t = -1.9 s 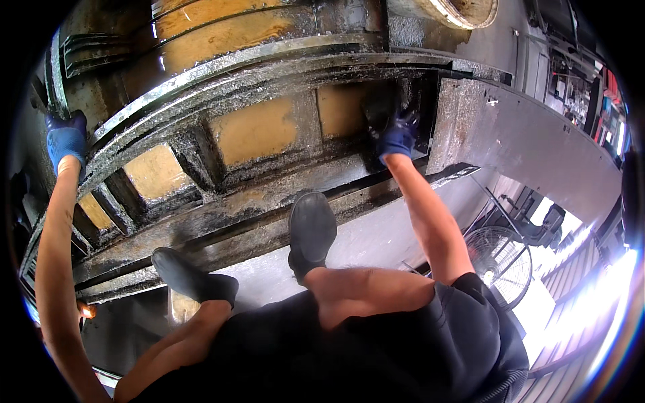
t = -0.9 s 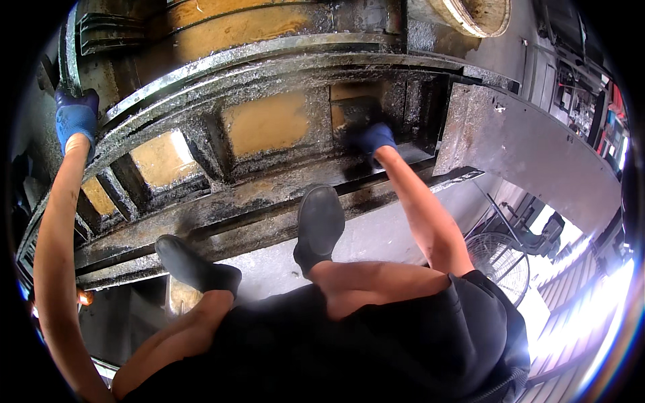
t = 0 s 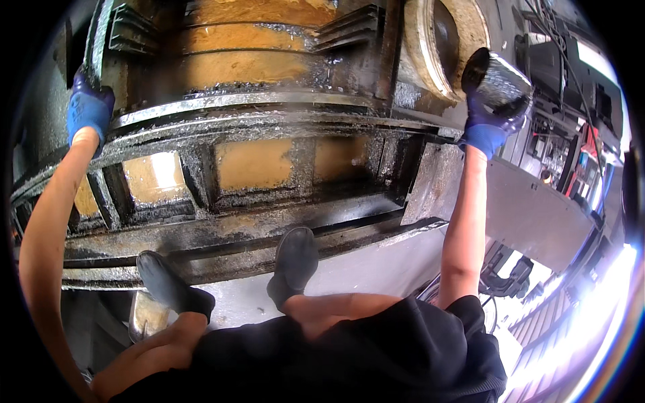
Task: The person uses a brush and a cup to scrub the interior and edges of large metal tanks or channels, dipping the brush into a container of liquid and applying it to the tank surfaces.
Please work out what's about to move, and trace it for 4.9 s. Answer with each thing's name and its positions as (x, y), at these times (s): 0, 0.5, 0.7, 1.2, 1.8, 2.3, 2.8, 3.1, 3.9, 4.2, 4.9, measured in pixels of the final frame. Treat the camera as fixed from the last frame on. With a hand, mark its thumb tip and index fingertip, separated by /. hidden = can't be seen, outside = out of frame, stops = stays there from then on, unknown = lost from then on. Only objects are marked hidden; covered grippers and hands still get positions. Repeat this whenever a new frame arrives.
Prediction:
dark metal scoop cup: (497, 80) (498, 84) (501, 103) (370, 171) (352, 151) (351, 154) (437, 146) (501, 82) (490, 116) (387, 172) (351, 160)
left hand: (102, 86)/(87, 67) (103, 84)/(88, 65) (100, 86)/(86, 67) (97, 86)/(83, 76) (99, 85)/(82, 76) (99, 84)/(83, 72) (96, 90)/(79, 77) (101, 87)/(86, 66) (100, 84)/(86, 67) (105, 81)/(90, 66) (93, 88)/(77, 79)
right hand: (471, 92)/(519, 99) (465, 92)/(529, 105) (475, 103)/(527, 126) (359, 181)/(389, 174) (328, 158)/(366, 149) (335, 170)/(355, 145) (446, 169)/(460, 145) (479, 87)/(528, 104) (478, 132)/(512, 140) (381, 187)/(414, 180) (341, 167)/(362, 147)

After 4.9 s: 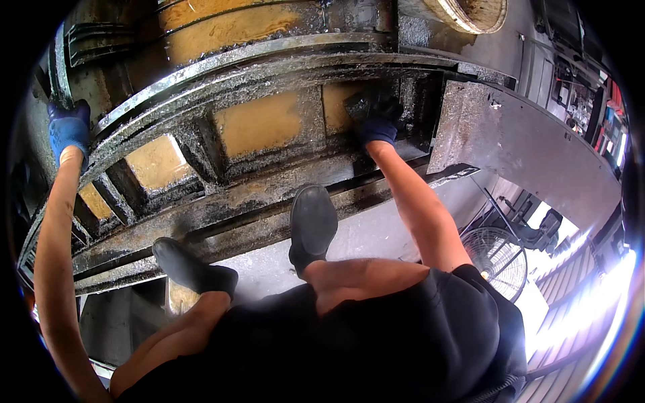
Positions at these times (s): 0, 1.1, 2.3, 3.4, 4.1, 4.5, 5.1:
dark metal scoop cup: (369, 106) (397, 101) (397, 130) (534, 34) (397, 100) (357, 104) (392, 95)
left hand: (77, 100)/(60, 100) (80, 95)/(62, 94) (81, 95)/(63, 92) (82, 95)/(63, 85) (78, 96)/(62, 94) (82, 94)/(64, 92) (83, 91)/(65, 88)
right hand: (359, 115)/(378, 91) (373, 96)/(410, 89) (412, 142)/(417, 110) (503, 34)/(568, 67) (377, 115)/(410, 90) (342, 123)/(374, 89) (372, 97)/(404, 98)

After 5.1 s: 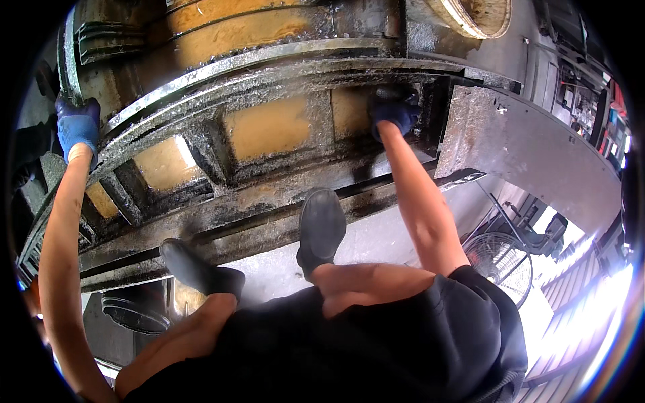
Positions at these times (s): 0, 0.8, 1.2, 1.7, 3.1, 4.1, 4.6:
dark metal scoop cup: (393, 99) (396, 102) (348, 113) (361, 134) (522, 41) (361, 108) (369, 114)
right hand: (373, 100)/(404, 101) (378, 117)/(406, 98) (332, 131)/(366, 99) (376, 144)/(376, 106) (505, 46)/(553, 75) (355, 123)/(375, 93) (362, 121)/(376, 110)

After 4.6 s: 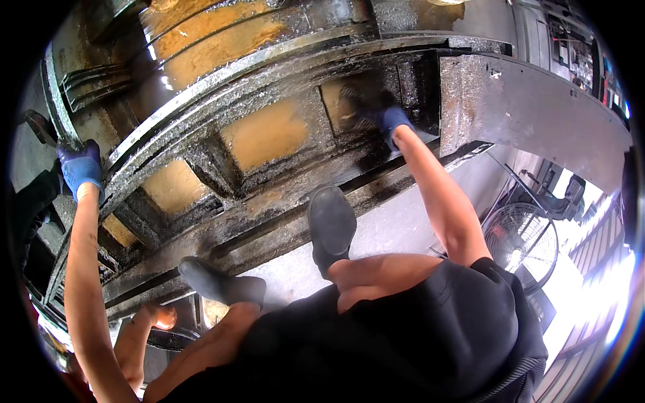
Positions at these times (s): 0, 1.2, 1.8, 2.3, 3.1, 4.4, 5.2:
dark metal scoop cup: (363, 103) (469, 14) outside outside (290, 133) (250, 142) outside
left hand: (83, 142)/(66, 140) (83, 149)/(64, 142) (87, 146)/(68, 136) (91, 137)/(71, 132) (93, 136)/(73, 134) (92, 143)/(68, 139) (97, 132)/(75, 134)
right hand: (356, 112)/(370, 98) (488, 41)/(508, 25) outside (487, 12)/(515, 4) (281, 146)/(317, 102) (243, 169)/(266, 119) (474, 1)/outside

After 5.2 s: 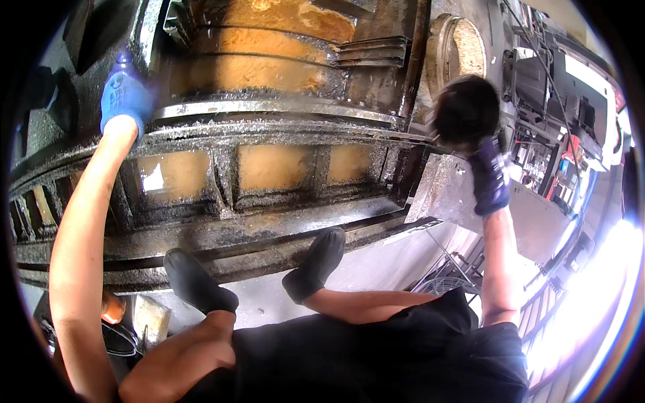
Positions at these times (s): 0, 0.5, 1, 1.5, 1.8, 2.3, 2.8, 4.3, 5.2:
dark metal scoop cup: (467, 113) (496, 84) (497, 89) (437, 170) (312, 174) (287, 168) (292, 164) (248, 163) (472, 128)
left hand: (154, 68)/(129, 50) (146, 67)/(125, 40) (123, 70)/(109, 45) (144, 67)/(125, 43) (155, 68)/(134, 44) (157, 67)/(134, 56) (153, 70)/(130, 54) (154, 70)/(134, 52) (149, 72)/(130, 51)
right hand: (480, 140)/(494, 117) (472, 89)/(518, 90) (476, 89)/(522, 95) (446, 187)/(456, 169) (301, 190)/(343, 159) (284, 181)/(304, 155) (273, 177)/(313, 149) (236, 170)/(278, 144) (480, 155)/(490, 138)

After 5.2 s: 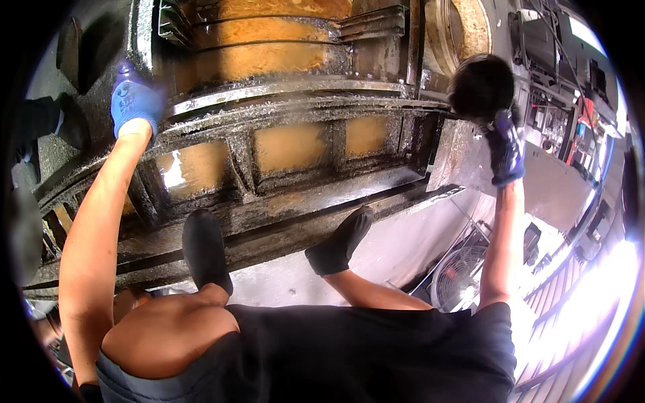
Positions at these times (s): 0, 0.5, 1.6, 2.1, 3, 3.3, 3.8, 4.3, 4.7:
dark metal scoop cup: (484, 91) (506, 62) (311, 137) (279, 151) (282, 147) (284, 152) (274, 145) (282, 167) (396, 130)
left hand: (154, 76)/(132, 60) (157, 72)/(138, 62) (157, 72)/(135, 57) (159, 73)/(136, 55) (163, 72)/(136, 61) (161, 72)/(137, 57) (159, 74)/(134, 57) (160, 74)/(139, 55) (158, 73)/(139, 72)
right hand: (495, 117)/(504, 100) (480, 64)/(525, 63) (292, 145)/(336, 134) (274, 170)/(297, 133) (269, 163)/(305, 129) (276, 163)/(309, 139) (262, 156)/(300, 132) (286, 177)/(297, 144) (417, 151)/(420, 111)

